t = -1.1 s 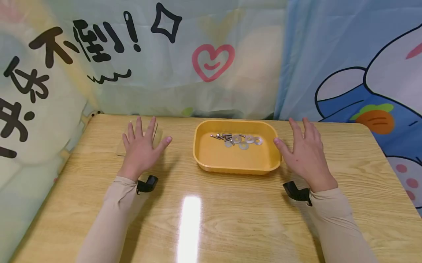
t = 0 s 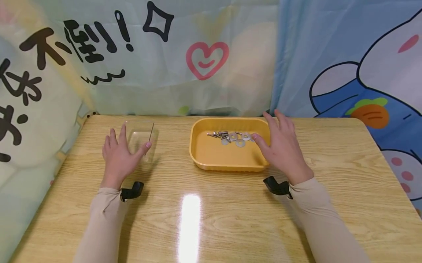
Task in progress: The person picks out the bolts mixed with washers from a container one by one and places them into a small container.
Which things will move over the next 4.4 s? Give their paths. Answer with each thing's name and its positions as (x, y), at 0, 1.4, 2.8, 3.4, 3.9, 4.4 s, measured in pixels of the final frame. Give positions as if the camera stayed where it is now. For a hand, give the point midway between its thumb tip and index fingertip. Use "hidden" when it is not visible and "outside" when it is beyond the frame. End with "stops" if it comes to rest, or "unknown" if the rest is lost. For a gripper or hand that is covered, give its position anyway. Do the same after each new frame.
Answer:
left hand: (155, 133) (151, 143) unknown
right hand: (269, 124) (243, 131) (241, 140) (244, 144) stops

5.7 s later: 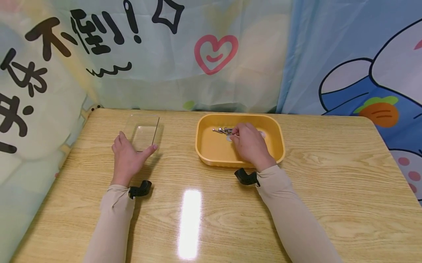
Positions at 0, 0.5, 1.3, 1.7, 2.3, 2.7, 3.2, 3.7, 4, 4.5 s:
short silver bolt: (232, 136) (225, 134) (212, 133) (202, 134) (188, 135) (179, 136) (168, 138) (158, 136) (152, 136) (145, 138)
right hand: (245, 135) (239, 134) (225, 135) (216, 135) (203, 136) (195, 137) (184, 139) (174, 137) (168, 137) (163, 138)

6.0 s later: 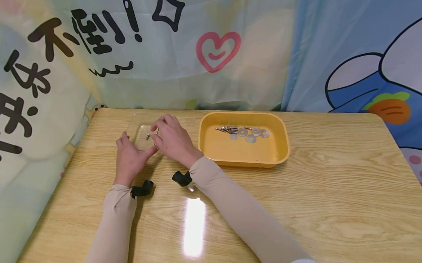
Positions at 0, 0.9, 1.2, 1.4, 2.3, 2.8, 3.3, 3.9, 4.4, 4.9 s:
short silver bolt: (148, 137) (142, 150) stops
right hand: (170, 134) (186, 132) (193, 133) (198, 133) (214, 130) (223, 130) (230, 130) (237, 130) (243, 134) (244, 135)

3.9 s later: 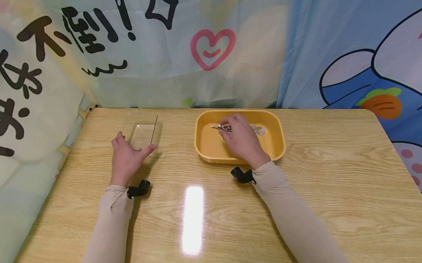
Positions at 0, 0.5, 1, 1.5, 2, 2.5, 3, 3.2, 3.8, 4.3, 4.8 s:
thin silver bolt: hidden hidden hidden hidden hidden hidden hidden hidden (226, 130) (220, 130) (213, 129)
right hand: (233, 128) (239, 132) (241, 133) (243, 133) (245, 137) (246, 136) (245, 134) (245, 133) (242, 131) (237, 130) (229, 129)

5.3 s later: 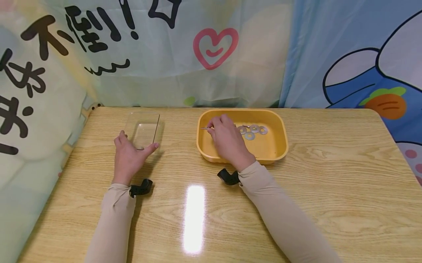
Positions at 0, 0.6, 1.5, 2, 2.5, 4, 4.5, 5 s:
thin silver bolt: (206, 129) (193, 131) (177, 131) (166, 133) (160, 132) (152, 136) (149, 134) (145, 132)
right hand: (223, 129) (211, 131) (196, 131) (186, 132) (181, 132) (170, 136) (171, 134) (175, 132)

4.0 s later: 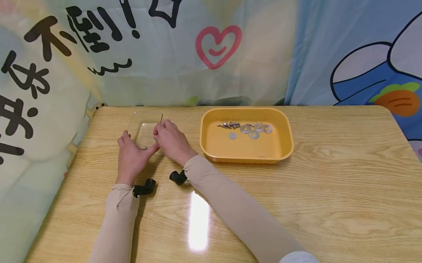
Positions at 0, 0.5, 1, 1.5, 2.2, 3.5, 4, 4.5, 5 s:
thin silver bolt: (154, 137) (151, 135) (146, 133) stops
right hand: (173, 135) (174, 134) (177, 131) (186, 131) (200, 129) (228, 120) (237, 121) (241, 125) (244, 120)

